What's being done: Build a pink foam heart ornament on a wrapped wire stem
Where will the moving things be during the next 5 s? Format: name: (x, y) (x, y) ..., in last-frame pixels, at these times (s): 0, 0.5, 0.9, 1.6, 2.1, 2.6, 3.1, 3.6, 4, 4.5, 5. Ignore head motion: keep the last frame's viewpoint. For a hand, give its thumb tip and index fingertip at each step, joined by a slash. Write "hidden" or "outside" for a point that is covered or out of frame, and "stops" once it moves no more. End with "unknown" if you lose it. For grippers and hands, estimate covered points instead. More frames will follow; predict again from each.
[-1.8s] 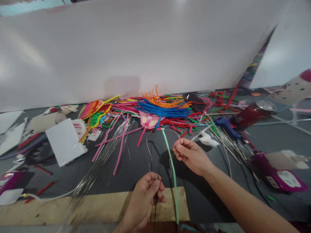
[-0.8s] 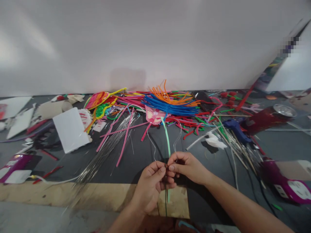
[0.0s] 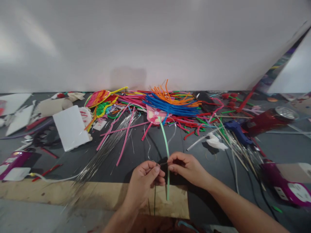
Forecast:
bent wire frame with long stem: (158, 158) (141, 157) (161, 139) (163, 143) (166, 151) (163, 148) (162, 150) stops
light green pipe cleaner: (168, 157) (157, 148) (184, 102) (183, 108) stops
left hand: (161, 166)/(158, 169) (145, 167)/(142, 169) (165, 144)/(161, 148) (170, 149)/(166, 152) (171, 157)/(168, 160) (167, 156)/(164, 158) (161, 160)/(158, 168) (179, 174)/(179, 174) (152, 157)/(154, 156) (161, 165)/(162, 156) (154, 164)/(161, 154)
right hand: (168, 164)/(170, 164) (162, 175)/(157, 171) (199, 107)/(201, 109) (177, 136)/(178, 140) (177, 145)/(181, 148) (180, 146)/(184, 150) (181, 149)/(185, 152) (184, 144)/(186, 148) (178, 144)/(182, 149) (177, 139)/(179, 144) (178, 136)/(181, 141)

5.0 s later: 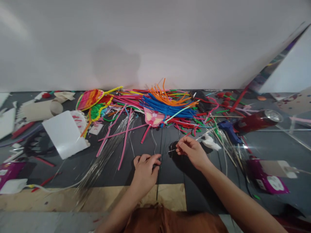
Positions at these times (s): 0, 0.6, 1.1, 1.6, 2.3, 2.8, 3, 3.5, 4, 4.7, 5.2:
bent wire frame with long stem: (161, 153) (160, 154) (161, 156) (161, 158) (161, 157) (160, 160) (160, 160) (161, 152) (165, 151) (166, 148) (166, 148)
thin silver wire: hidden hidden hidden hidden (127, 158) (155, 175) (153, 168) (164, 125) stops
pink pipe cleaner: (126, 140) (126, 140) (126, 140) (126, 135) (139, 142) stops
left hand: (155, 167)/(161, 157) (160, 166)/(160, 161) (157, 168)/(158, 164) (128, 144)/(127, 146) (128, 175)/(127, 182) (151, 186)/(150, 192) (151, 153)/(154, 149) (152, 127)/(154, 128) (149, 122)/(152, 124) (150, 124)/(155, 124) (151, 124)/(157, 124)
right hand: (178, 141)/(180, 145) (176, 144)/(178, 147) (177, 155)/(181, 157) (181, 160)/(185, 161) (189, 151)/(190, 153) (158, 157)/(157, 159) (154, 157)/(156, 160) (176, 125)/(174, 123) (174, 126)/(170, 124) stops

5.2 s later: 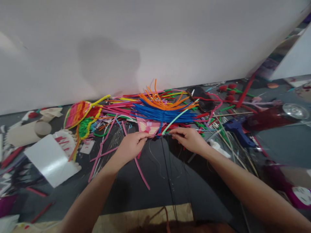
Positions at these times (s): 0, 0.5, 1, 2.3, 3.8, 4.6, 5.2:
bent wire frame with long stem: (166, 165) (166, 165) (167, 165) (168, 165) (174, 167) (164, 166) (163, 166)
light green pipe cleaner: (178, 116) (179, 116) (178, 116) (178, 116) (182, 114) (186, 114) (187, 114)
left hand: (145, 138)/(153, 135) (147, 136)/(152, 135) (145, 139)/(154, 134) (147, 139)/(157, 134) (158, 138)/(162, 140) (159, 135)/(160, 136) (158, 133)/(159, 136)
right hand: (174, 135)/(168, 134) (175, 135)/(169, 135) (174, 135)/(169, 134) (175, 135)/(169, 134) (164, 137)/(165, 137) (169, 131)/(168, 136) (165, 133)/(162, 133)

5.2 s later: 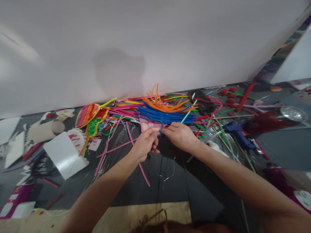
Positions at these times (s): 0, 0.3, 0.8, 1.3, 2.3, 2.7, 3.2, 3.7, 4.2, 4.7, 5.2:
light green pipe cleaner: (186, 116) (187, 116) (187, 117) (190, 117) (191, 116) stops
thin silver wire: (160, 132) (159, 131) (157, 135) (157, 139) (157, 148) stops
left hand: (158, 133)/(160, 135) (157, 130)/(160, 132) (156, 136)/(157, 138) (159, 144)/(157, 145) (158, 157)/(162, 155) (160, 159)/(159, 161) (163, 159)/(158, 161) (163, 156)/(160, 161) (158, 159)/(161, 155) (160, 160)/(162, 157) (157, 154)/(160, 152)
right hand: (166, 132)/(163, 133) (166, 130)/(164, 132) (167, 128)/(166, 132) (169, 126)/(168, 130) (169, 127)/(166, 128) stops

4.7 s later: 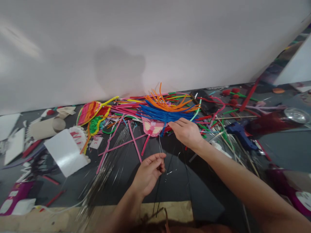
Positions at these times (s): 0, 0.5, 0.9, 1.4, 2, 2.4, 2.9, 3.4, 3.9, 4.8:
left hand: (163, 159)/(165, 156) (160, 152)/(162, 151) (160, 153)/(158, 151) (158, 151)/(156, 150) (158, 152)/(155, 151) (157, 152)/(155, 149) (155, 157)/(159, 153) (159, 163)/(159, 159) (156, 160)/(153, 157) (159, 164)/(159, 160)

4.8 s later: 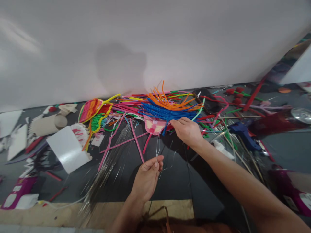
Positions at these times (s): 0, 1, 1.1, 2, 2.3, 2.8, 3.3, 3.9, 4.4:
bent wire frame with long stem: (165, 159) (165, 159) (165, 159) (166, 161) (168, 173) (167, 184) (167, 188) (168, 188) (171, 181)
light green pipe cleaner: (199, 113) (199, 114) (199, 114) (199, 116) (197, 123) (196, 141) (197, 141) (199, 143) (212, 144)
thin silver wire: (158, 148) (156, 148) (156, 148) (157, 151) (157, 156) (157, 158) (161, 157) (161, 158) (165, 158)
left hand: (161, 162)/(161, 158) (160, 161)/(159, 163) (160, 160)/(160, 164) (159, 166)/(163, 165) (160, 178)/(164, 173) (152, 162)/(155, 156) (160, 160)/(163, 159) (163, 162)/(165, 163) (166, 169)/(167, 170)
right hand: (174, 123)/(171, 124) (175, 124)/(171, 124) (174, 124)/(171, 124) (173, 128)/(169, 128) (173, 135)/(170, 136) (167, 154)/(164, 153) (169, 153)/(166, 152) (167, 155)/(162, 153) (176, 147)/(170, 146)

